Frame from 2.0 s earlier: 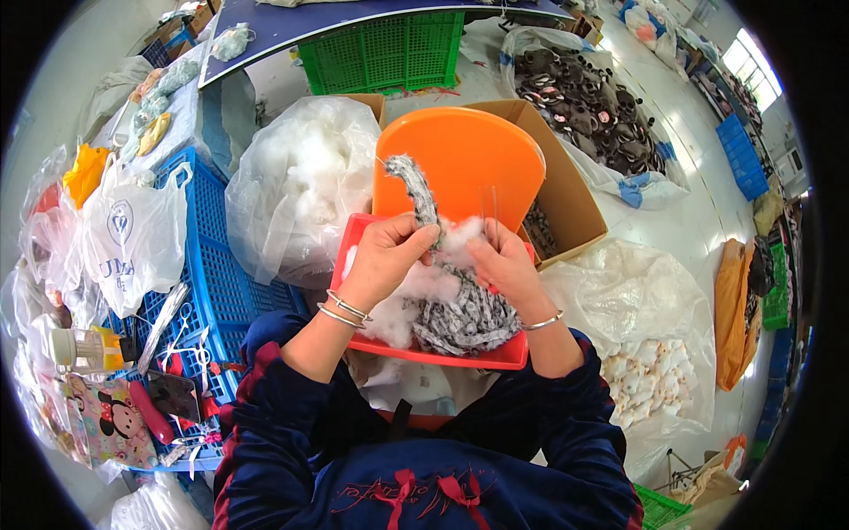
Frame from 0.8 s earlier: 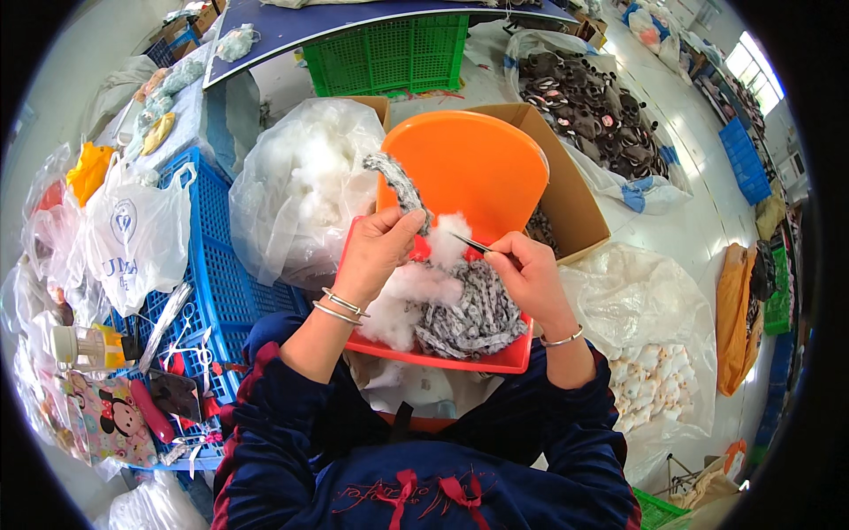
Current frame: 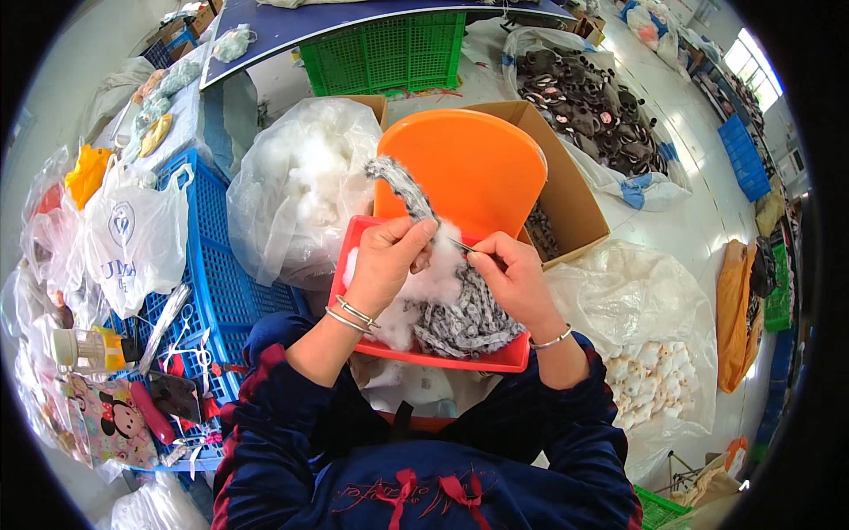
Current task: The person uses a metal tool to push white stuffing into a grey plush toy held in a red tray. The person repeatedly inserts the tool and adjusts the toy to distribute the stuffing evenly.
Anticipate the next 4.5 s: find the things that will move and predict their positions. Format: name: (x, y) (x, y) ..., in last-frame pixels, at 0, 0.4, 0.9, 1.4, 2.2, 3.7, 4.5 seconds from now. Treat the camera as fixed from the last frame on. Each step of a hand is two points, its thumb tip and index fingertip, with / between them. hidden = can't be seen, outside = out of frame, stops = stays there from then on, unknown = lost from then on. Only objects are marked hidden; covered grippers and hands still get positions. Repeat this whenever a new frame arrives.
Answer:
grey spotted plush tail: (409, 189) (406, 199) (375, 194) (399, 206) (424, 222) (452, 259) (512, 238)
metal tweezers: (468, 249) (469, 241) (471, 230) (466, 247) hidden (495, 211) (559, 189)
tuft of white stuffing: (446, 248) (449, 252) (430, 233) (445, 257) (442, 279) (437, 305) (471, 287)
left hand: (428, 223)/(421, 251) (438, 232)/(428, 258) (413, 212)/(407, 230) (434, 228)/(431, 244) (445, 244)/(447, 250) (459, 259)/(466, 278) (473, 269)/(484, 286)
right hand: (473, 257)/(479, 259) (461, 259)/(462, 262) (488, 250)/(495, 245) (474, 256)/(482, 252) (459, 258)/(463, 259) (479, 235)/(473, 243) (533, 194)/(529, 200)

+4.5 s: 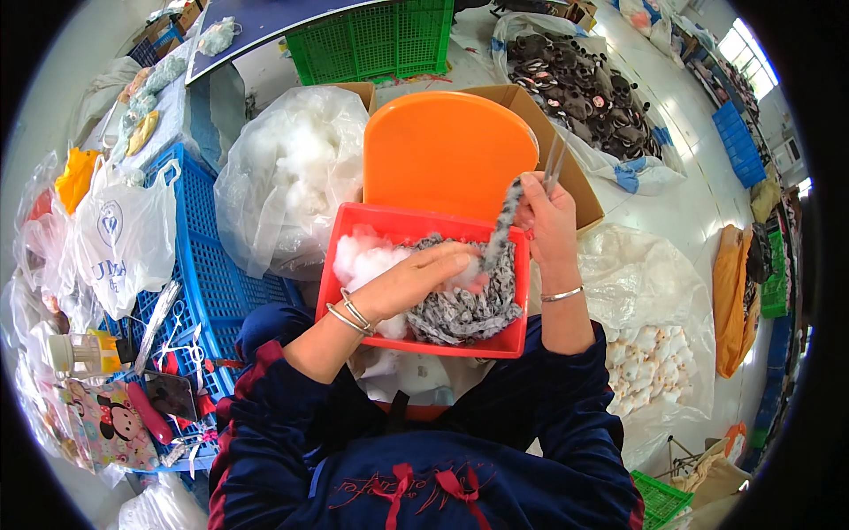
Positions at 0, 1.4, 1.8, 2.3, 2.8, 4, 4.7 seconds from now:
grey spotted plush tail: (505, 221) (381, 210) (400, 212) (368, 204) (366, 204) (476, 230) hidden
metal tweezers: (552, 170) (491, 207) (486, 203) (471, 219) (454, 221) hidden (470, 232)
tuft of white stuffing: (464, 272) (431, 273) (431, 273) hidden hidden hidden hidden
left hand: (466, 254)/(477, 271) (420, 205)/(422, 214) (443, 226)/(447, 224) (412, 204)/(419, 210) (409, 204)/(417, 204) (454, 288)/(439, 290) (421, 232)/(415, 243)
right hand: (526, 175)/(521, 181) (455, 238)/(464, 207) (452, 234)/(453, 230) (482, 236)/(481, 227) (478, 234)/(483, 229) (476, 239)/(472, 228) (474, 256)/(489, 250)

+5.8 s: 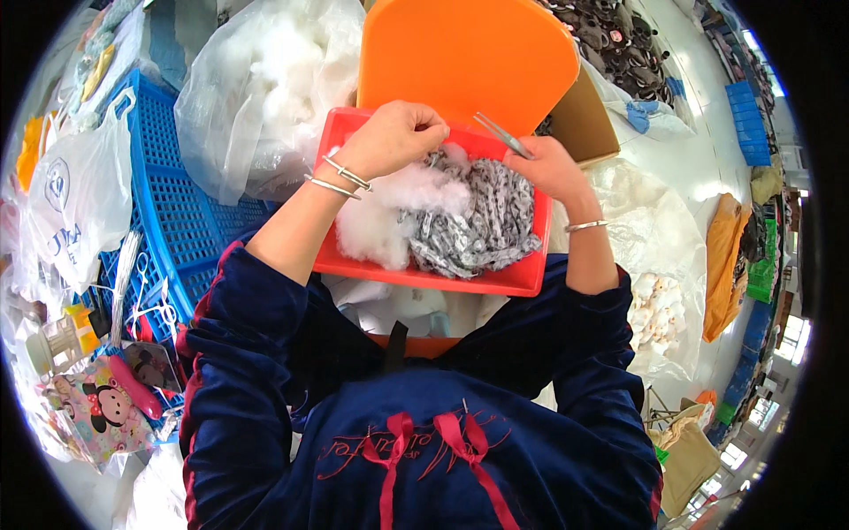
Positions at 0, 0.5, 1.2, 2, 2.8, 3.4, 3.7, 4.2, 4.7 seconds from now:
grey spotted plush tail: hidden hidden hidden (493, 170) (446, 107) (424, 90) (411, 84) (412, 91) (415, 93)
metal tweezers: (503, 135) (484, 130) (463, 196) (516, 134) (489, 126) (470, 122) (470, 126) (475, 131) (477, 134)
left hand: (442, 134)/(434, 143) (451, 199)/(457, 189) (410, 152)/(407, 142) (460, 186)/(458, 193) (456, 110)/(471, 123) (440, 114)/(445, 120) (430, 101)/(435, 109) (435, 106)/(442, 112) (438, 111)/(442, 118)
right hand: (507, 160)/(519, 167) (480, 149)/(484, 151) (479, 205)/(479, 199) (504, 159)/(498, 156) (495, 131)/(482, 143) (490, 141)/(487, 138) (493, 146)/(494, 141) (496, 148)/(500, 145) (497, 150)/(503, 147)

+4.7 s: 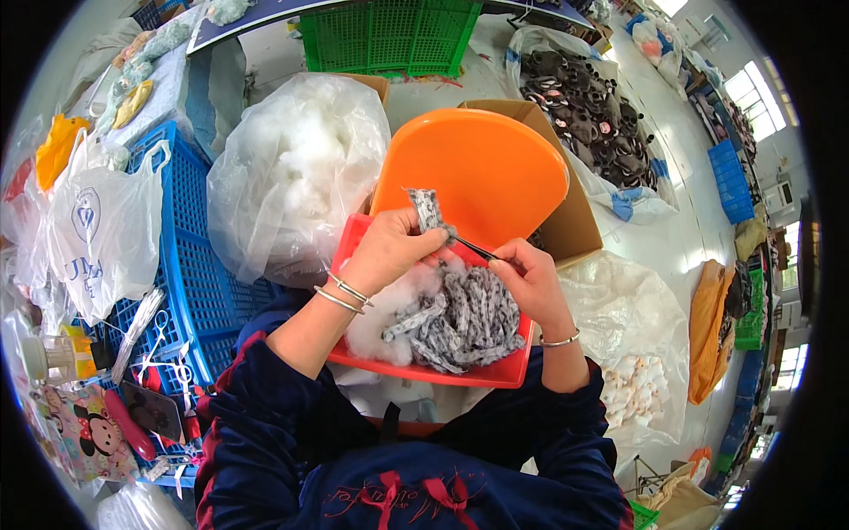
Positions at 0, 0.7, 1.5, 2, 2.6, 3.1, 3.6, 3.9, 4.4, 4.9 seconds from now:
grey spotted plush tail: (428, 213) (432, 215) (435, 223) (428, 211) (425, 204) (426, 220) (428, 209) (432, 210) (421, 194) (423, 203)
metal tweezers: (476, 249) (476, 253) (476, 256) (461, 251) (462, 244) (458, 253) stops
left hand: (447, 232)/(449, 237) (443, 236)/(437, 245) (445, 238)/(435, 253) (443, 232)/(436, 250) (432, 222)/(425, 238) (435, 231)/(419, 249) (436, 216)/(440, 231) (437, 220)/(444, 234) (432, 214)/(427, 236) (445, 230)/(442, 250)
right hand: (493, 264)/(497, 261) (495, 268)/(497, 265) (494, 271)/(499, 269) (471, 267)/(473, 266) (475, 261)/(478, 262) (472, 268)/(476, 268) (464, 260)/(467, 261) stops

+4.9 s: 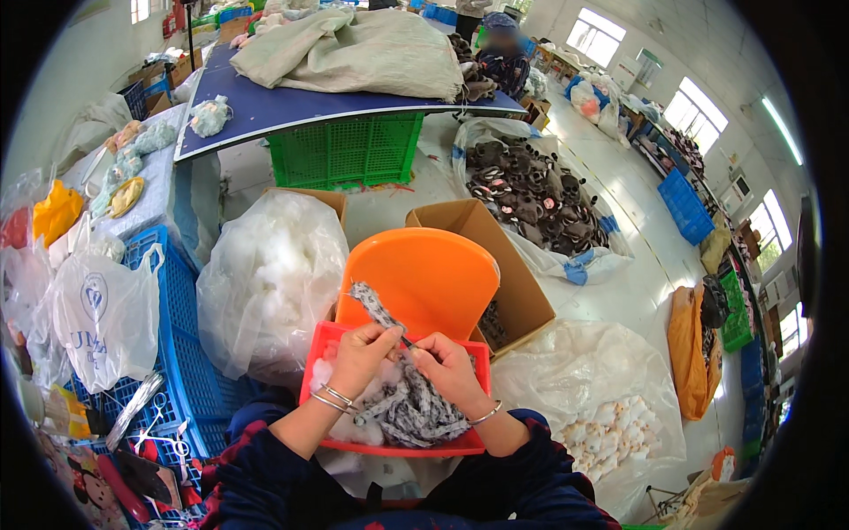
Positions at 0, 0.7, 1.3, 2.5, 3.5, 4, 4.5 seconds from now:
grey spotted plush tail: (377, 309) (326, 277) (327, 276) (384, 309) (366, 297) (369, 297) (381, 309)
metal tweezers: (409, 343) (441, 356) (410, 373) (453, 315) (427, 337) (424, 342) hidden
tuft of white stuffing: hidden hidden (385, 364) (436, 342) (399, 327) (402, 334) (413, 345)
left hand: (397, 329)/(397, 345) (349, 286)/(347, 307) (351, 285)/(352, 305) (395, 323)/(402, 338) (383, 310)/(392, 322) (388, 315)/(381, 339) (404, 329)/(400, 354)
right hand: (415, 354)/(415, 355) (456, 363)/(461, 358) (429, 377)/(433, 373) (440, 347)/(429, 343) (445, 346)/(449, 344) (437, 350)/(443, 351) (422, 349)/(422, 356)

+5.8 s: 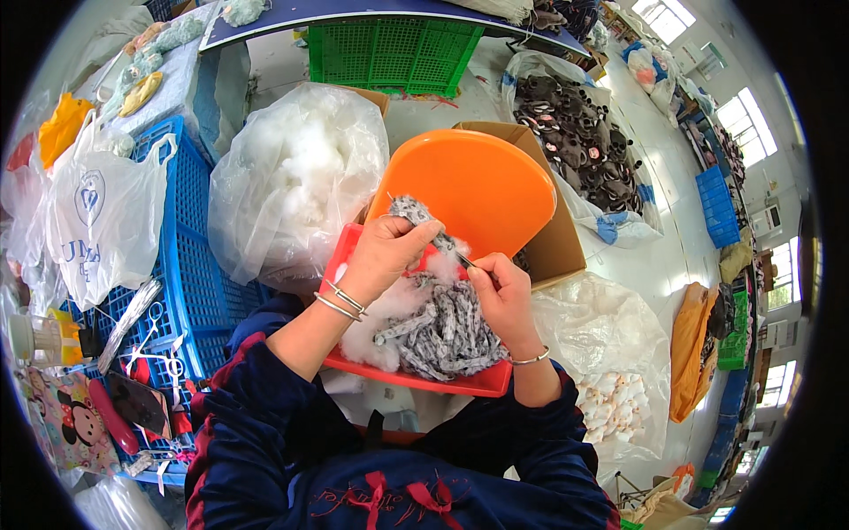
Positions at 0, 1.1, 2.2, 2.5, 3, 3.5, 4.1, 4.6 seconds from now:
grey spotted plush tail: (422, 220) (432, 233) (489, 266) (487, 258) (484, 250) (487, 260) (479, 256) (467, 251)
metal tweezers: (467, 261) (462, 262) (552, 229) (548, 226) (555, 230) (544, 230) (543, 228) (535, 234)
tuft of white stuffing: (444, 264) (442, 273) (449, 304) hidden hidden hidden hidden hidden
left hand: (439, 227)/(425, 258) (442, 238)/(433, 256) (469, 286)/(469, 308) (462, 273)/(461, 280) (440, 263)/(437, 260) (457, 272)/(454, 259) (434, 269)/(441, 263) (424, 256)/(430, 251)
right hand: (471, 270)/(474, 273) (463, 281)/(464, 280) (523, 239)/(520, 241) (517, 241)/(513, 245) (527, 240)/(524, 242) (515, 242)/(513, 246) stops

